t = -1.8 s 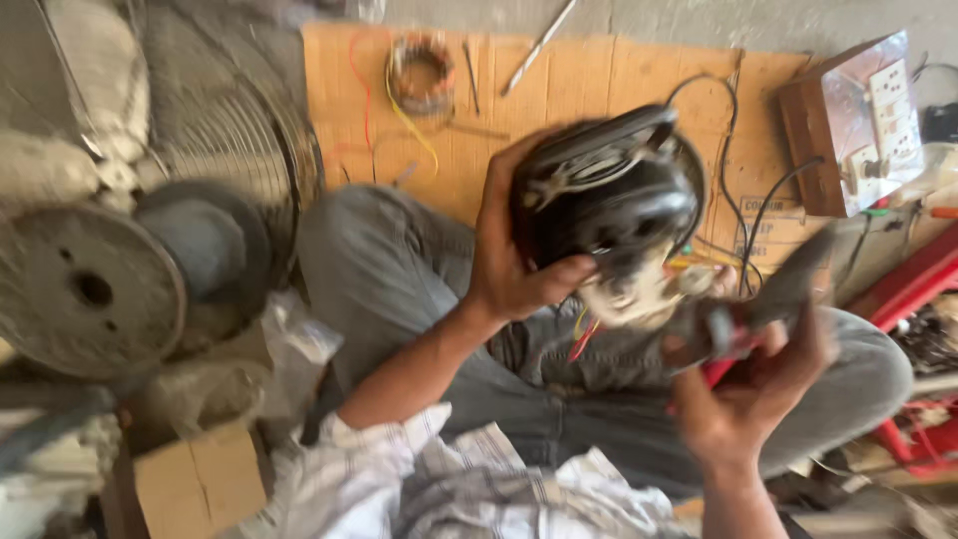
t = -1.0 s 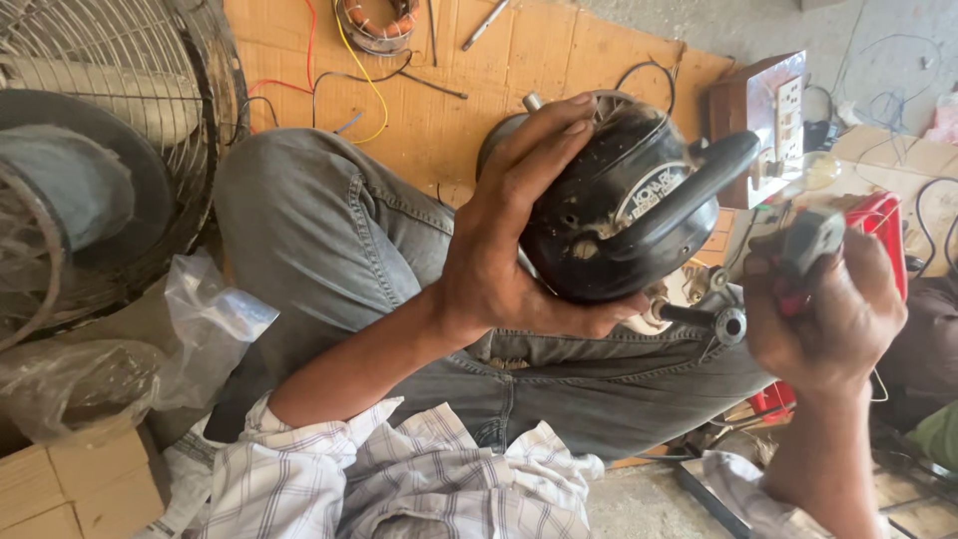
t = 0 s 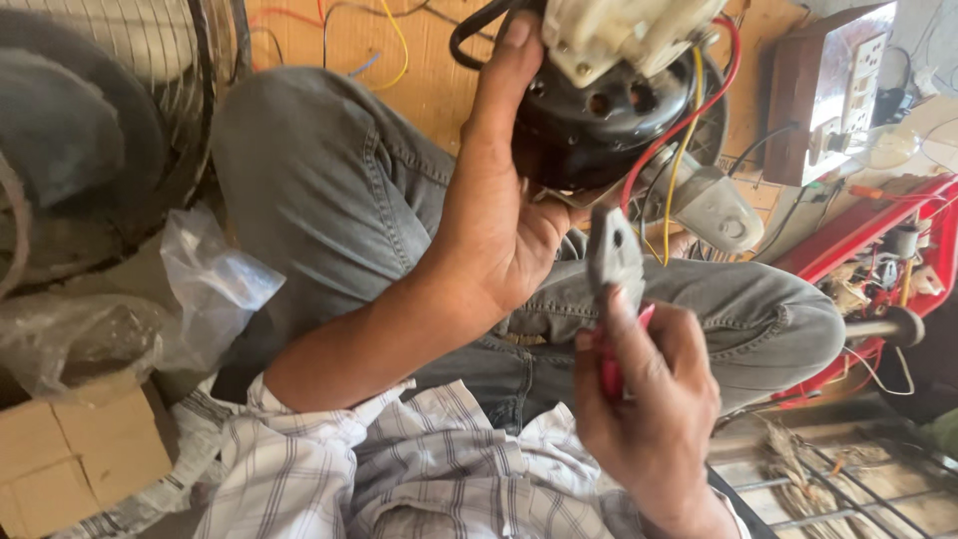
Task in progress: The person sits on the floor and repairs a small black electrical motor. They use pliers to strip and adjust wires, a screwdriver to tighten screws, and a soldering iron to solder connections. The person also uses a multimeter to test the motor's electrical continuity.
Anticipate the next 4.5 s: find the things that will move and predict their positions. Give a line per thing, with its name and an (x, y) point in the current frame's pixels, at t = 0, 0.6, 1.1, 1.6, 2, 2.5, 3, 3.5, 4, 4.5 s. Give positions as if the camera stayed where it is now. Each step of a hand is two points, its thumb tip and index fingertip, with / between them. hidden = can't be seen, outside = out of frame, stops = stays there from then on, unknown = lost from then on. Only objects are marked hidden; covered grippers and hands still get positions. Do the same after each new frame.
black fan motor: (614, 90) (616, 87) (579, 67) (617, 60) (633, 140) (570, 197) (573, 204) (564, 222) (561, 229) (575, 245)
red-handled pliers: (617, 299) (682, 258) (701, 273) (700, 279) hidden hidden hidden hidden hidden hidden
left hand: (521, 24)/(586, 28) (527, 52)/(578, 26) (565, 80)/(535, 72) (668, 200)/(480, 60) (622, 243)/(559, 28) (608, 246)/(670, 132) (550, 174)/(577, 59) (537, 167)/(558, 59) (538, 163)/(564, 63) (536, 164)/(568, 66)
right hand: (590, 341)/(612, 294) (610, 271)/(724, 209) (593, 278)/(724, 261) (638, 297)/(762, 228) (691, 247)/(705, 188) (670, 276)/(709, 261) (670, 283)/(645, 325) (643, 326)/(648, 312) (609, 316)/(621, 286) (657, 311)/(669, 292)

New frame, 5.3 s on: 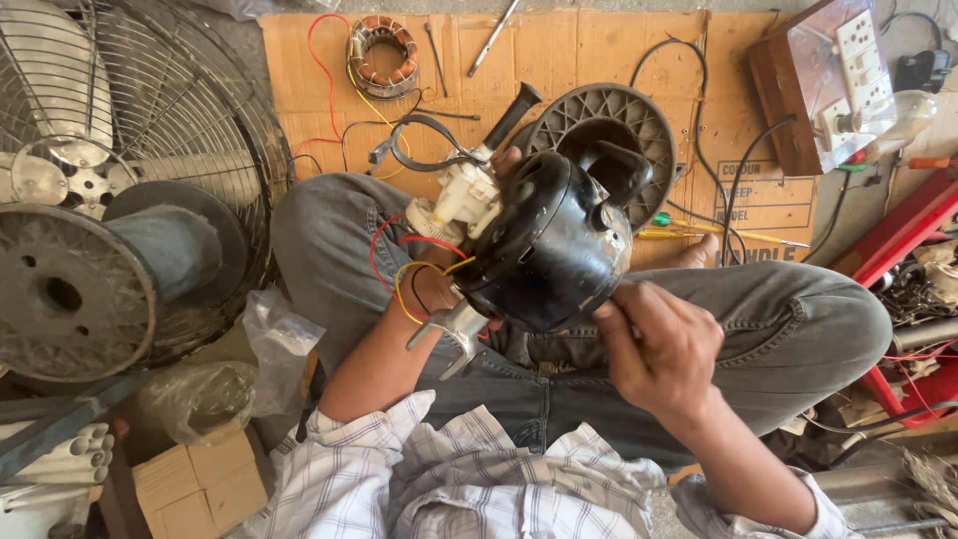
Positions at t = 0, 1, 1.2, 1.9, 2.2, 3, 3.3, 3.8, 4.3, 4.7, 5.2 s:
black fan motor: (542, 244) (576, 226) (583, 218) (675, 234) (634, 176) (607, 163) (607, 163) (607, 163) (607, 163) (607, 163) (592, 172)
long thin bolt: (446, 114) (446, 114) (446, 114) (446, 114) (446, 114) (446, 114) (440, 114) (515, 137) (606, 166) (695, 194) (683, 203)
left hand: (469, 204)/(508, 133) (498, 239)/(532, 148) (518, 231)/(532, 138) (596, 236)/(597, 171) (543, 186)/(564, 129) (387, 46)/(379, 31) (420, 91)/(421, 88) (422, 107)/(414, 81) (592, 297)/(619, 289) (649, 231)/(586, 149) (627, 226)/(591, 157)
right hand: (602, 303)/(607, 297) (598, 350)/(638, 211) (612, 307)/(647, 193) (633, 294)/(735, 228) (603, 205)/(683, 186) (695, 212)/(719, 170) (723, 202)/(735, 188) (777, 207)/(785, 191) (641, 307)/(636, 286) (738, 225)/(736, 208) (711, 221)/(713, 207)

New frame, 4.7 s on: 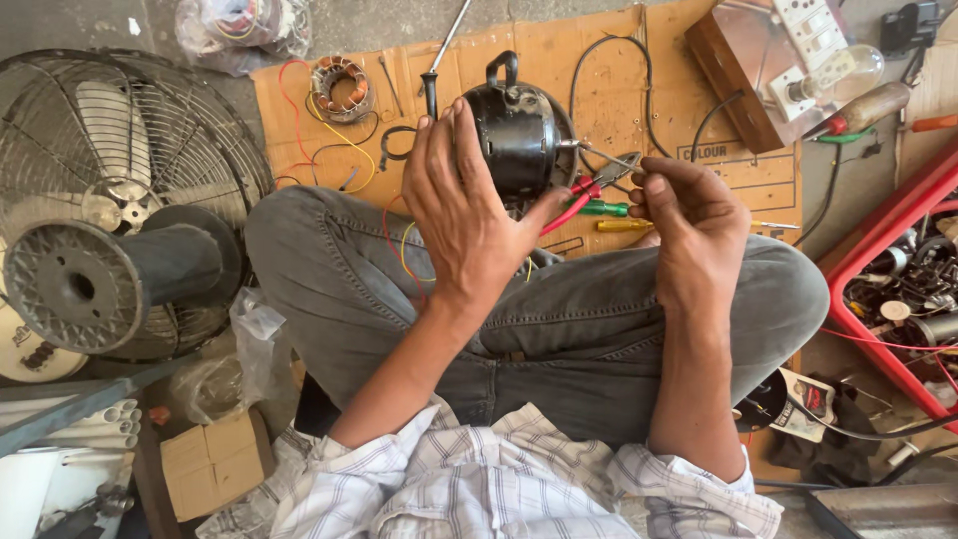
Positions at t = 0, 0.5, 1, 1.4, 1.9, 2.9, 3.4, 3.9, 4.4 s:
black fan motor: (512, 142) (509, 145) (505, 140) (514, 137) (528, 134) (551, 142) (548, 128) (542, 117) (548, 124)
long thin bolt: (606, 156) (599, 166) (603, 170) (586, 163) hidden hidden hidden hidden hidden
left hand: (561, 191)/(458, 111) (543, 188)/(470, 119) (536, 197)/(459, 135) (541, 202)/(466, 138) (499, 187)/(411, 141) (539, 224)/(496, 182) (523, 215)/(498, 180) (515, 210)/(496, 171) (516, 218)/(500, 184)
right hand: (650, 181)/(649, 166) (628, 181)/(631, 168) (636, 189)/(641, 177) (601, 168)/(609, 154) (600, 161)/(612, 154) (667, 189)/(691, 152) (677, 199)/(701, 169) (680, 206)/(705, 184) (686, 200)/(710, 185)

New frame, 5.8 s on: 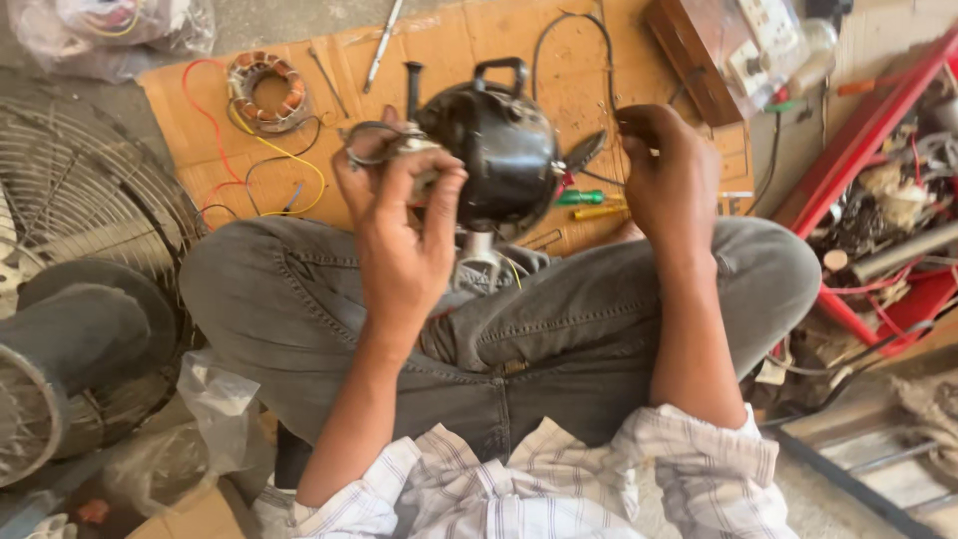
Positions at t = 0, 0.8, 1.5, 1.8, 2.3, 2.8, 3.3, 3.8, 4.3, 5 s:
black fan motor: (498, 154) (490, 163) (491, 153) (492, 157) (495, 158) (484, 155) (484, 156) (487, 164) (487, 164) (479, 159)
red-handled pliers: (569, 169) (581, 158) (593, 226) (567, 240) (587, 184) (547, 226) stops
left hand: (460, 170)/(452, 161) (449, 181)/(448, 168) (452, 173)/(447, 164) (447, 172)/(447, 162) (452, 176)/(448, 165) (443, 172)/(437, 163) (408, 169)/(392, 154) (520, 301)/(518, 275) (430, 203)/(428, 179) (446, 191)/(447, 161)
right hand: (628, 135)/(628, 111) (582, 154)/(580, 138) (547, 280)/(600, 205) (539, 283)/(595, 206) (554, 223)/(597, 148) (576, 143)/(557, 120) (583, 102)/(587, 92) (533, 286)/(529, 278) (562, 188)/(564, 171) (541, 189)/(543, 174)

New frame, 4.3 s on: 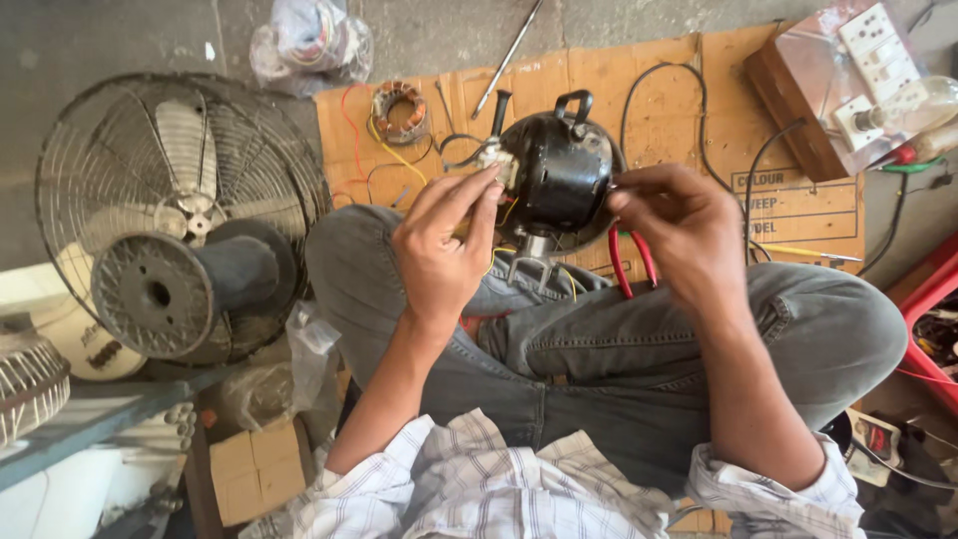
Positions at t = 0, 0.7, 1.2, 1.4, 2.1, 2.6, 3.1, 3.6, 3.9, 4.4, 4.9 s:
left hand: (492, 184)/(491, 162) (511, 180)/(514, 155) (516, 176)/(521, 156) (514, 176)/(518, 154) (512, 176)/(518, 153) (512, 180)/(515, 149) (511, 177)/(510, 150) (506, 172)/(507, 144) (513, 174)/(508, 155) (516, 169)/(505, 154) (506, 179)/(505, 151)
right hand: (622, 192)/(627, 178) (602, 193)/(608, 181) stops

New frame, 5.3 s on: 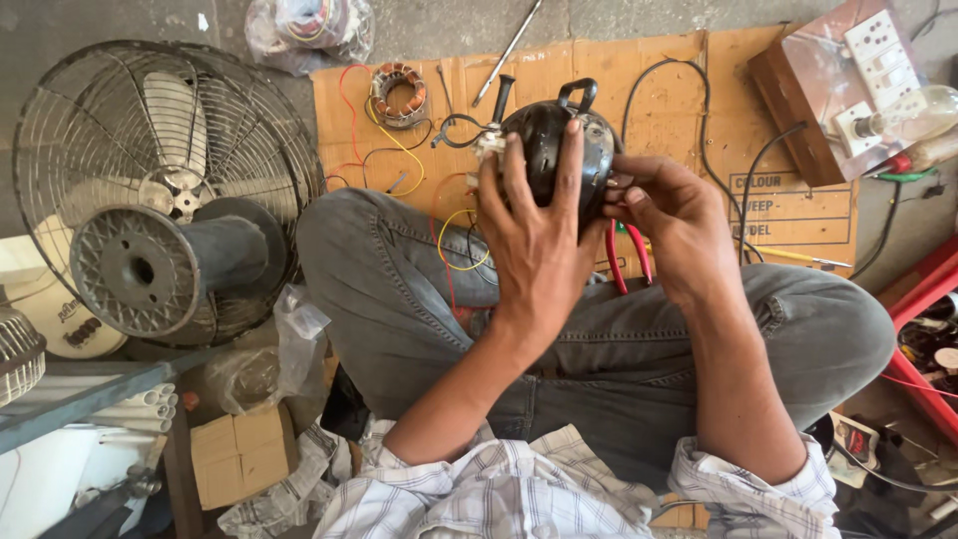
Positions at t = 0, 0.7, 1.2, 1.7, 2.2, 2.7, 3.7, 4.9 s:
black fan motor: (557, 165) (498, 140) (548, 160) (571, 161) (549, 157) (557, 162) (576, 162) (571, 169)
long thin bolt: (446, 93) (446, 93) (446, 93) (446, 93) (446, 93) (446, 93) hidden (470, 155)
left hand: (601, 219)/(575, 128) (454, 179)/(462, 114) (488, 163)/(563, 158) (510, 187)/(558, 198) (510, 218)/(512, 195) (432, 149)/(431, 136) unknown
right hand: (626, 192)/(613, 168) (624, 243)/(617, 132) (605, 218)/(638, 145) (616, 210)/(644, 144) (598, 210)/(629, 152) (606, 237)/(626, 150) (600, 217)/(639, 145) (594, 222)/(632, 148)

